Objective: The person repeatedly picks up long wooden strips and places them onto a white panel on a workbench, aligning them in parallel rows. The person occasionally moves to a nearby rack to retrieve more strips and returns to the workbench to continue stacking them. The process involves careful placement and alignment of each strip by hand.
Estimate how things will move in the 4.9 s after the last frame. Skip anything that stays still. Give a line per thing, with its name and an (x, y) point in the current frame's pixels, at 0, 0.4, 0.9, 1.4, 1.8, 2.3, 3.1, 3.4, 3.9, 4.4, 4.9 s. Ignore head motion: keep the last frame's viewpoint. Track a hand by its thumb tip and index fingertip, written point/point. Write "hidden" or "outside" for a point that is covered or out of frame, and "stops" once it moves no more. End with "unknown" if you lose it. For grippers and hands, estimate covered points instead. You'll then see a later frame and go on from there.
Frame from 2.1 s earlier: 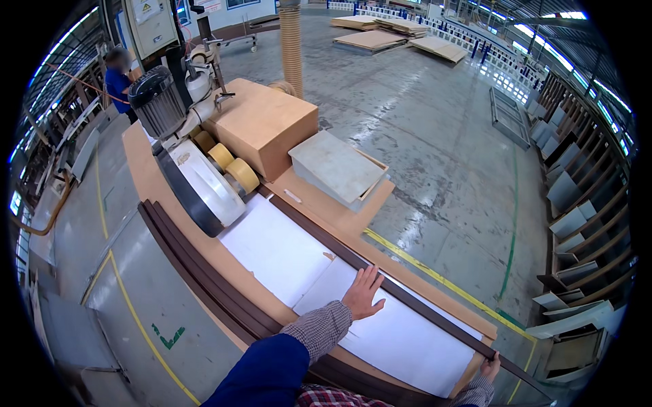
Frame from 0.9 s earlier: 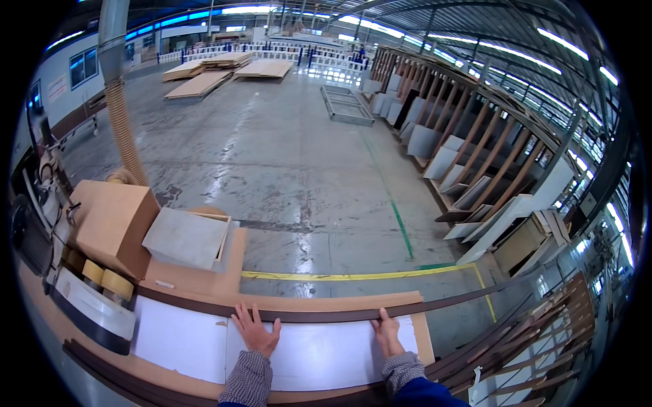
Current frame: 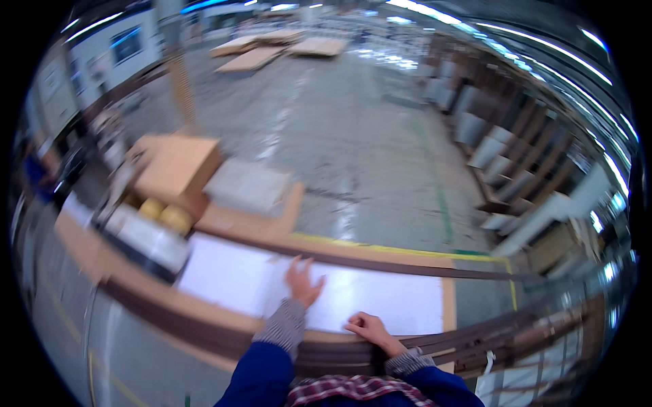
long dark brown wooden strip: (328, 347) (321, 344) (382, 325) (366, 316) (361, 313) (359, 313) (353, 312) stops
left hand: (323, 279)/(309, 261) (327, 321)/(318, 306) (266, 323)/(258, 303) (253, 318)/(243, 299) (284, 317)/(270, 300) stops
right hand: (345, 327)/(350, 323) (333, 353)/(340, 337) (347, 333)/(356, 319) (401, 314)/(416, 303) (425, 304)/(447, 307) stops

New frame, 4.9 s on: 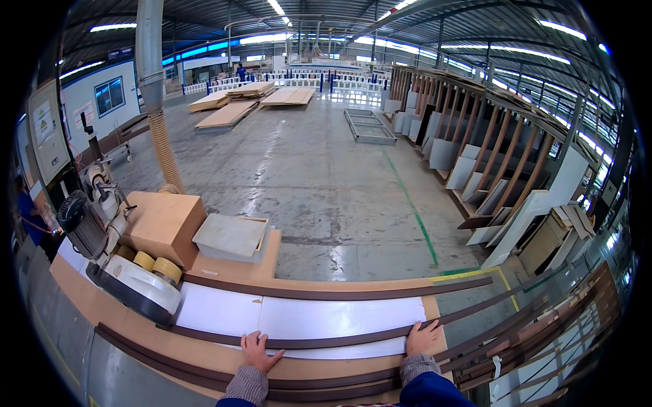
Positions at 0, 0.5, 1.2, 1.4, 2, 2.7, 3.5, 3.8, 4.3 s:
long dark brown wooden strip: (344, 341) (343, 341) (341, 340) (338, 341) (329, 340) (330, 340) (332, 339) (333, 341) (341, 339)

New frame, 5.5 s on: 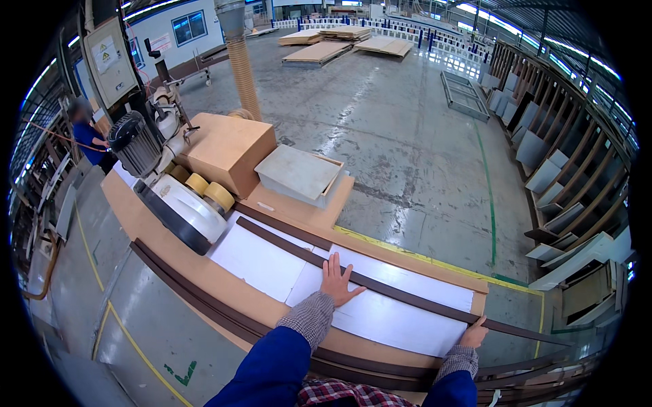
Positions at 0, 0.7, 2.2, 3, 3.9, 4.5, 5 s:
long dark brown wooden strip: (392, 292) (391, 291) (387, 286) (380, 266) (367, 257) (393, 265) (393, 265)
long dark brown wooden strip: (367, 364) (367, 364) (367, 364) (367, 364) (367, 364) (400, 370) (403, 368)
right hand: (484, 315)/(480, 329) (485, 315)/(480, 328) (496, 319)/(494, 322) (484, 292)/(481, 291) (446, 286)/(443, 289) (348, 359)/(360, 351) (352, 356)/(367, 344)

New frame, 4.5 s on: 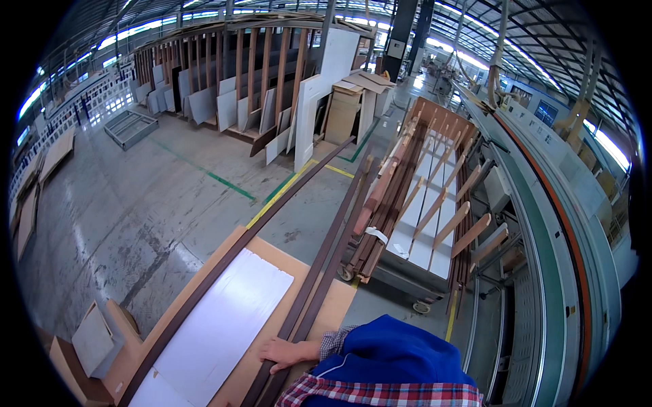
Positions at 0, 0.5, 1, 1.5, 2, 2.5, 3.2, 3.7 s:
long dark brown wooden strip: (281, 338) (278, 332) (272, 303) (243, 339) (242, 336) (243, 327) (236, 330) (232, 335)
left hand: outside/(227, 403) outside outside (214, 405)/(193, 405) (220, 396)/(197, 395) (225, 376)/(206, 375) (203, 387)/(182, 393) (199, 390)/(181, 398)
right hand: (273, 372)/(266, 361) (271, 368)/(261, 353) (270, 321)/(263, 305) (270, 288)/(278, 267) (273, 269)/(296, 251) (274, 265)/(298, 246) (276, 263)/(299, 246) (278, 260)/(299, 245)

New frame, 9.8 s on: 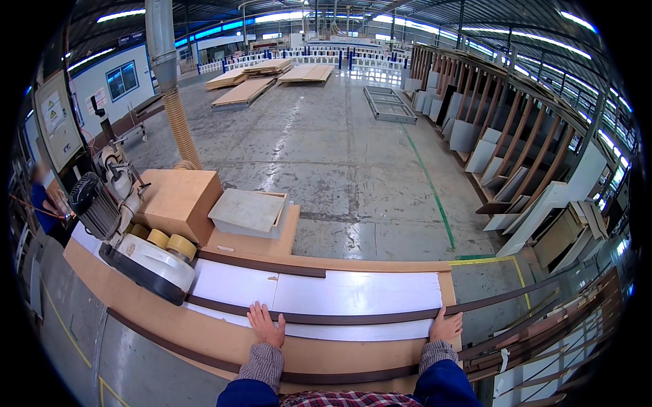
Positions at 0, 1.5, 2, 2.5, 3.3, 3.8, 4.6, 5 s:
long dark brown wooden strip: (359, 319) (353, 315) (362, 303) (367, 297) (344, 278) (340, 277) (333, 278) (330, 277)
left hand: (280, 318)/(263, 306) (319, 321)/(299, 304) (338, 306)/(321, 289) (340, 297)/(323, 280) (309, 274)/(281, 259) (312, 274)/(290, 258) stops
right hand: (444, 309)/(463, 313) (464, 299)/(459, 304) (476, 293)/(474, 297) (479, 290)/(475, 294) (455, 270)/(451, 271) (433, 273)/(432, 272) (400, 275)/(398, 280) (379, 276)/(377, 281)

